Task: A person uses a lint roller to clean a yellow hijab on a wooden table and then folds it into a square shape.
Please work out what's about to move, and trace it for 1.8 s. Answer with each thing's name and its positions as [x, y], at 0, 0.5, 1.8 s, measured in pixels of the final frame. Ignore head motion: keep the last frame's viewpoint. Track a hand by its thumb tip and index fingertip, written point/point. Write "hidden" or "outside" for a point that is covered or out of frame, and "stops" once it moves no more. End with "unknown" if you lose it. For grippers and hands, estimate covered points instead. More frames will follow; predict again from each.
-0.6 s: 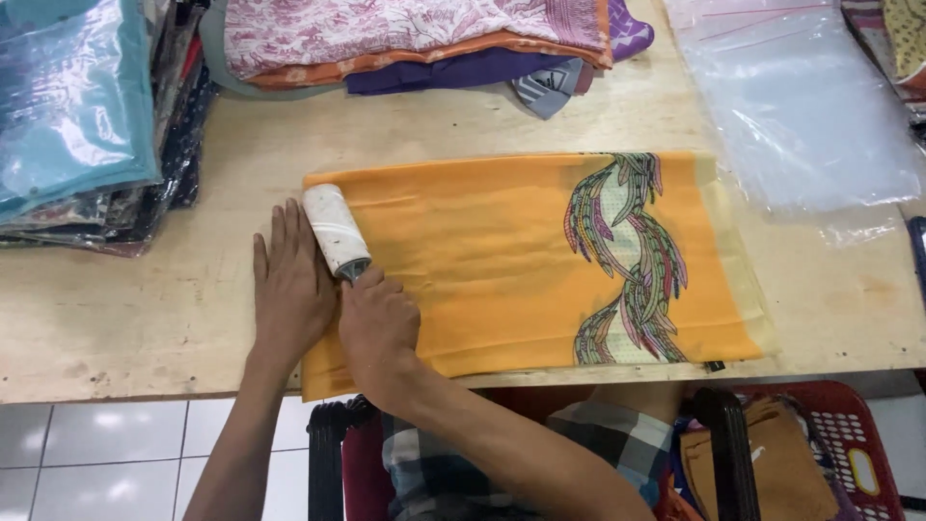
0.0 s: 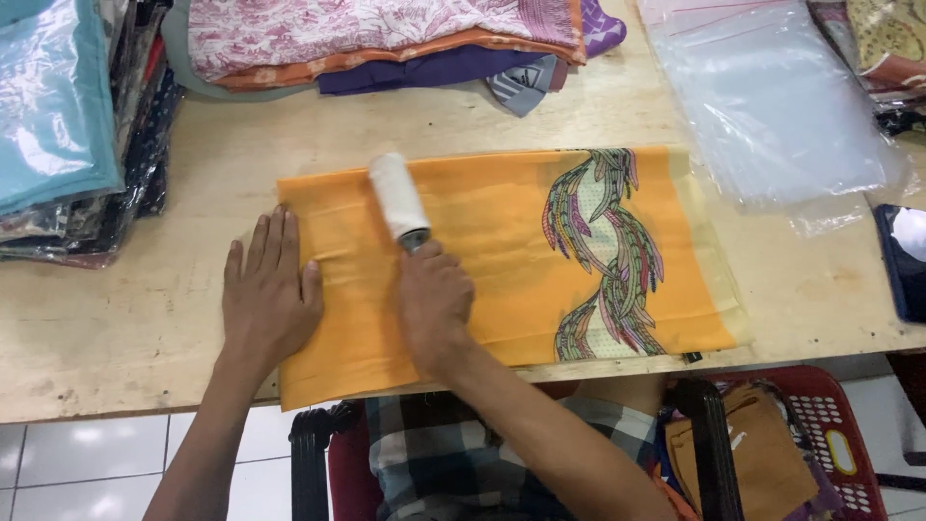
white lint roller: [399, 203] [564, 170] [401, 267]
left hand: [313, 263]/[293, 220] [309, 266]/[291, 221] [363, 274]/[336, 220]
right hand: [408, 256]/[427, 267] [558, 222]/[580, 240] [409, 325]/[437, 335]

